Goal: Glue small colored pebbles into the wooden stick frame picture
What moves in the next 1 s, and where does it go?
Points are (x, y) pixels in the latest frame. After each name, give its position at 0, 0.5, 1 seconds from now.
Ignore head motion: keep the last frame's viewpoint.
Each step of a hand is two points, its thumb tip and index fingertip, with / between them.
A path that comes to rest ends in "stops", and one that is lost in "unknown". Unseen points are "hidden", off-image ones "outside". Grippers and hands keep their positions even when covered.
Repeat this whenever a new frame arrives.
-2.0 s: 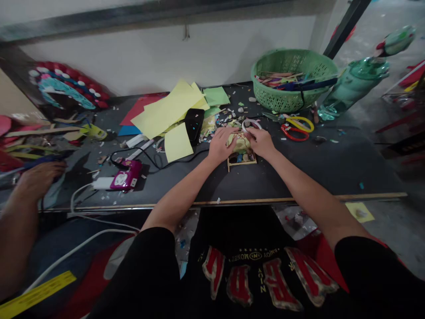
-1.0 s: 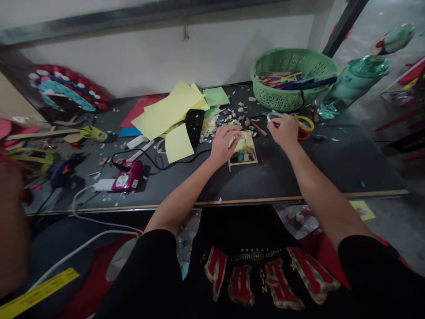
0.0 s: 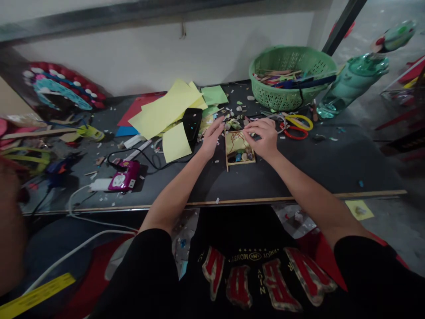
left hand: (222, 125)/(227, 120) (236, 137)/(234, 137) (236, 137)/(233, 137)
right hand: (245, 131)/(243, 136) (240, 139)/(235, 136) (239, 140)/(235, 138)

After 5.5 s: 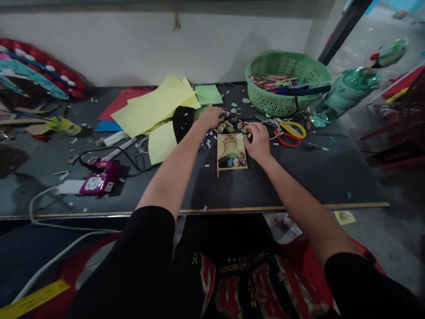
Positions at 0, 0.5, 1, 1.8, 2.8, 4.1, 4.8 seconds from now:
left hand: (222, 120)/(226, 116) (214, 120)/(220, 122) (219, 117)/(226, 118) (212, 131)/(218, 127) (231, 134)/(230, 129) (230, 137)/(234, 126) (236, 138)/(241, 134)
right hand: (246, 136)/(244, 131) (259, 134)/(251, 125) (257, 139)/(245, 125) (248, 137)/(243, 125) (235, 134)/(237, 123) (235, 139)/(236, 125) (237, 137)/(237, 125)

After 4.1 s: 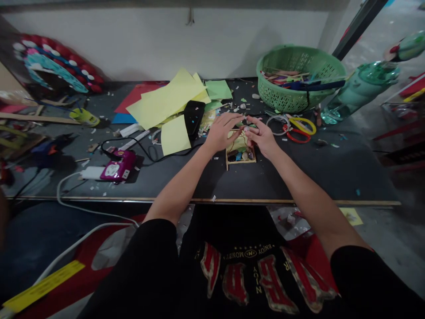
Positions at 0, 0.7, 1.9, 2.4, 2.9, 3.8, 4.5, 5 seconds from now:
left hand: (240, 131)/(244, 120) (246, 132)/(251, 128) (240, 124)/(241, 128) (227, 120)/(227, 132) (243, 137)/(247, 130) (244, 140)/(247, 135) stops
right hand: (245, 132)/(246, 119) (248, 130)/(247, 119) (248, 131)/(250, 119) (244, 136)/(246, 119) (242, 138)/(248, 119) (242, 142)/(244, 122) stops

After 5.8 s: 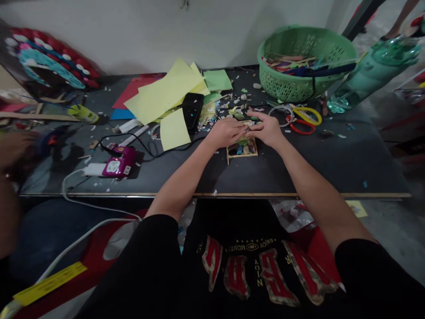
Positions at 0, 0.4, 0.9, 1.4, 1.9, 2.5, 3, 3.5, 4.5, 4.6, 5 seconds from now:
right hand: (244, 136)/(246, 115) (244, 134)/(247, 113) (243, 133)/(247, 112) (243, 131)/(251, 106) (242, 130)/(251, 104) (242, 128)/(252, 104) (243, 127)/(254, 100) (242, 133)/(250, 104) unknown

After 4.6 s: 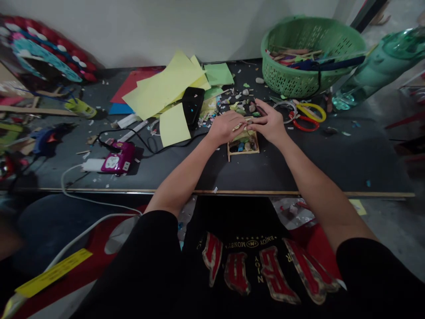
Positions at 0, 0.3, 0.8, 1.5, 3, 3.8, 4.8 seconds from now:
left hand: (246, 126)/(245, 126) (247, 129)/(246, 126) (250, 126)/(245, 127) (245, 124)/(244, 126) (249, 120)/(253, 110) (248, 118)/(251, 119) (244, 114)/(251, 113)
right hand: (244, 128)/(254, 99) (244, 127)/(254, 100) (244, 130)/(252, 101) (243, 128)/(251, 101) (252, 116)/(259, 96) (252, 119)/(250, 101) (274, 103)/(283, 80)

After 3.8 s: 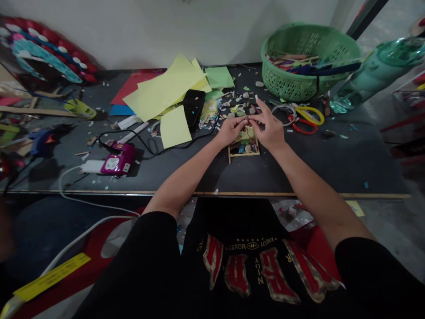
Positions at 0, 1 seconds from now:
right hand: (253, 121)/(251, 104) (274, 106)/(283, 84)

